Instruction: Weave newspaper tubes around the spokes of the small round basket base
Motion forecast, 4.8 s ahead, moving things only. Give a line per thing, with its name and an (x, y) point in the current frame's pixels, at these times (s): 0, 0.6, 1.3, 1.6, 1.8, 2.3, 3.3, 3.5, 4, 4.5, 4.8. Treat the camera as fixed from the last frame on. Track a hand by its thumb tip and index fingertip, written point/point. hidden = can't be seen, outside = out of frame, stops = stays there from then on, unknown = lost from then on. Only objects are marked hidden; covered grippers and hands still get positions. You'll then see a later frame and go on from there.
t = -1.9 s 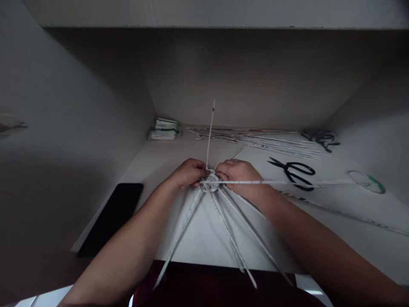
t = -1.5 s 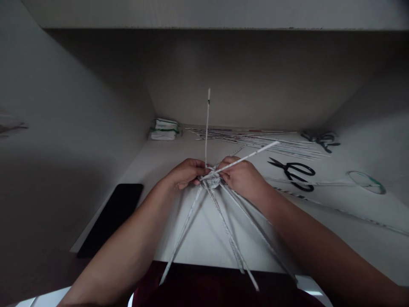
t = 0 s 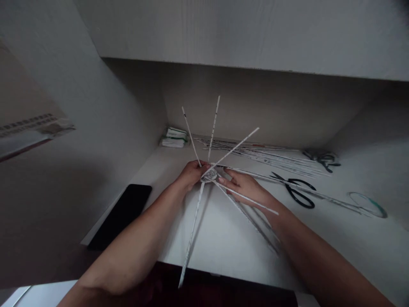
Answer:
small woven newspaper basket base with spokes: (210, 176) (211, 176) (211, 183) (212, 182) (213, 182) (215, 185) (216, 183) (216, 183) (214, 181) (215, 183) (215, 179)
black scissors: (294, 188) (294, 188) (294, 188) (294, 188) (294, 188) (294, 188) (294, 188) (290, 185) (329, 194) (372, 204) (378, 209)
left hand: (214, 166)/(210, 168) (217, 169)/(212, 169) (216, 174)/(211, 176) (217, 173)/(210, 174) (218, 173)/(210, 174) (223, 175)/(217, 175) (224, 175)/(220, 173) (224, 175)/(219, 173) (222, 173)/(217, 172) (224, 175)/(220, 173) (221, 170)/(217, 169)
right hand: (220, 178)/(221, 174) (217, 172)/(217, 165) (219, 178)/(216, 175) (219, 178)/(224, 180) (225, 173)/(236, 181) (224, 170)/(226, 171) (296, 192)/(296, 186) (293, 192)/(293, 184) unknown

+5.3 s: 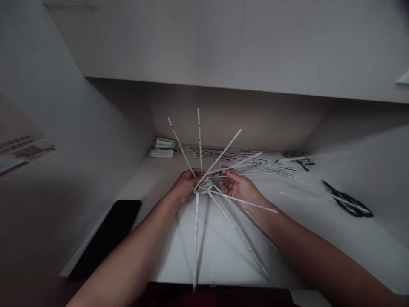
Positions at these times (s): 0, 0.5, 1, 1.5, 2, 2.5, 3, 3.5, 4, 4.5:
small woven newspaper basket base with spokes: (204, 184) (205, 181) (209, 185) (207, 186) (207, 188) (208, 191) (207, 189) (208, 191) (208, 195) (203, 181)
left hand: (209, 177)/(205, 175) (206, 174)/(202, 172) (212, 178)/(208, 177) (213, 180)/(207, 179) (209, 173)/(206, 175) (213, 181)/(206, 181) (209, 175)/(202, 178) (212, 181)/(205, 183) (214, 188)/(211, 187) (203, 173)/(201, 173)
right hand: (225, 172)/(224, 170) (208, 171)/(207, 176) (210, 179)/(209, 177) (212, 175)/(212, 174) (213, 180)/(215, 172) (215, 185)/(218, 176) (213, 185)/(214, 183) (213, 184)/(216, 182) (214, 183)/(215, 180) (215, 185)/(216, 194)

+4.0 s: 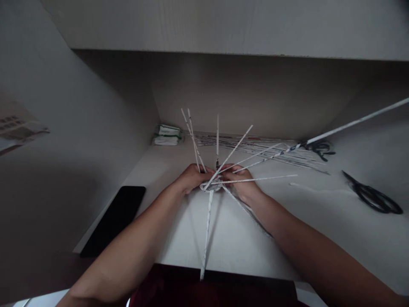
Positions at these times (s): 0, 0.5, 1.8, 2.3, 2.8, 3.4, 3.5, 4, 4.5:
small woven newspaper basket base with spokes: (213, 183) (208, 169) (219, 184) (218, 185) (218, 187) (221, 180) (222, 181) (219, 186) (217, 186)
left hand: (219, 177)/(217, 176) (208, 161)/(206, 161) (219, 170)/(219, 169) (219, 169)/(220, 169) (221, 177)/(218, 174) (216, 179)/(217, 167) (214, 182)/(217, 166) (219, 172)/(219, 170) (218, 166)/(212, 167)
right hand: (220, 171)/(221, 168) (221, 174)/(222, 183) (216, 175)/(219, 169) (215, 174)/(220, 171) (216, 176)/(219, 169) (222, 169)/(224, 165) (222, 168)/(224, 165) (218, 171)/(218, 167) (218, 171)/(219, 170)

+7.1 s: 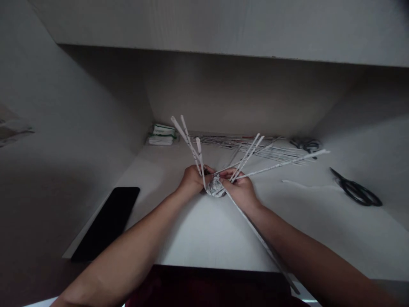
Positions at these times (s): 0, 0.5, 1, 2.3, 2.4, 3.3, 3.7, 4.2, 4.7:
left hand: (213, 177)/(215, 175) (213, 177)/(215, 174) (218, 174)/(216, 173) (219, 181)/(214, 181) (219, 182)/(215, 181) (226, 173)/(219, 174) (225, 174)/(217, 174) (225, 174)/(218, 174) (227, 177)/(220, 176)
right hand: (220, 180)/(222, 176) (222, 180)/(220, 175) (225, 179)/(223, 178) (226, 182)/(221, 177) (226, 181)/(222, 172) (226, 179)/(220, 172) (229, 177)/(225, 176) stops

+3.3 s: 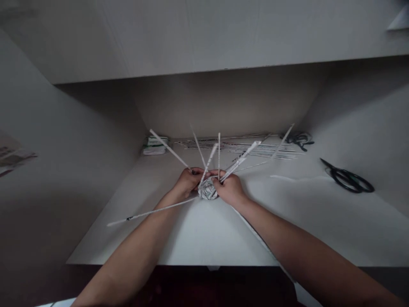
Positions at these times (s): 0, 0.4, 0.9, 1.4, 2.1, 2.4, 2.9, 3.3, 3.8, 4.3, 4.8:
small woven newspaper basket base with spokes: (208, 188) (210, 188) (210, 189) (210, 190) (204, 182) (210, 186) (214, 188) (211, 185) (211, 187) (201, 172) (211, 184)
left hand: (212, 173)/(208, 175) (211, 174)/(206, 176) (211, 175)/(207, 176) (213, 177)/(208, 177) (205, 170)/(200, 170) (211, 174)/(205, 174) (215, 177)/(210, 178) (211, 175)/(206, 175) (211, 176)/(207, 177) (198, 165)/(194, 167) (210, 174)/(205, 175)
right hand: (214, 179)/(209, 173) (217, 177)/(214, 176) (218, 178)/(214, 177) (218, 180)/(214, 178) (219, 183)/(211, 173) (214, 173)/(213, 177) (211, 171)/(215, 172) (214, 174)/(214, 176) (212, 173)/(217, 176) (218, 169)/(223, 180) (210, 181)/(210, 173)

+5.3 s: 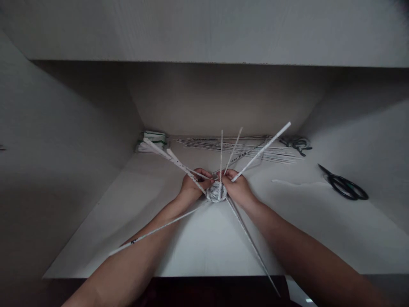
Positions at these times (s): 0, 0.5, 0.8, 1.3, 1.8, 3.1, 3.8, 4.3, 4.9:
right hand: (219, 174)/(217, 175) (217, 172)/(214, 170) (225, 166)/(223, 159) (234, 156)/(232, 159) (237, 154)/(233, 159) (222, 173)/(227, 176) (220, 175)/(223, 176) (217, 180)/(219, 181) (218, 178)/(221, 180)

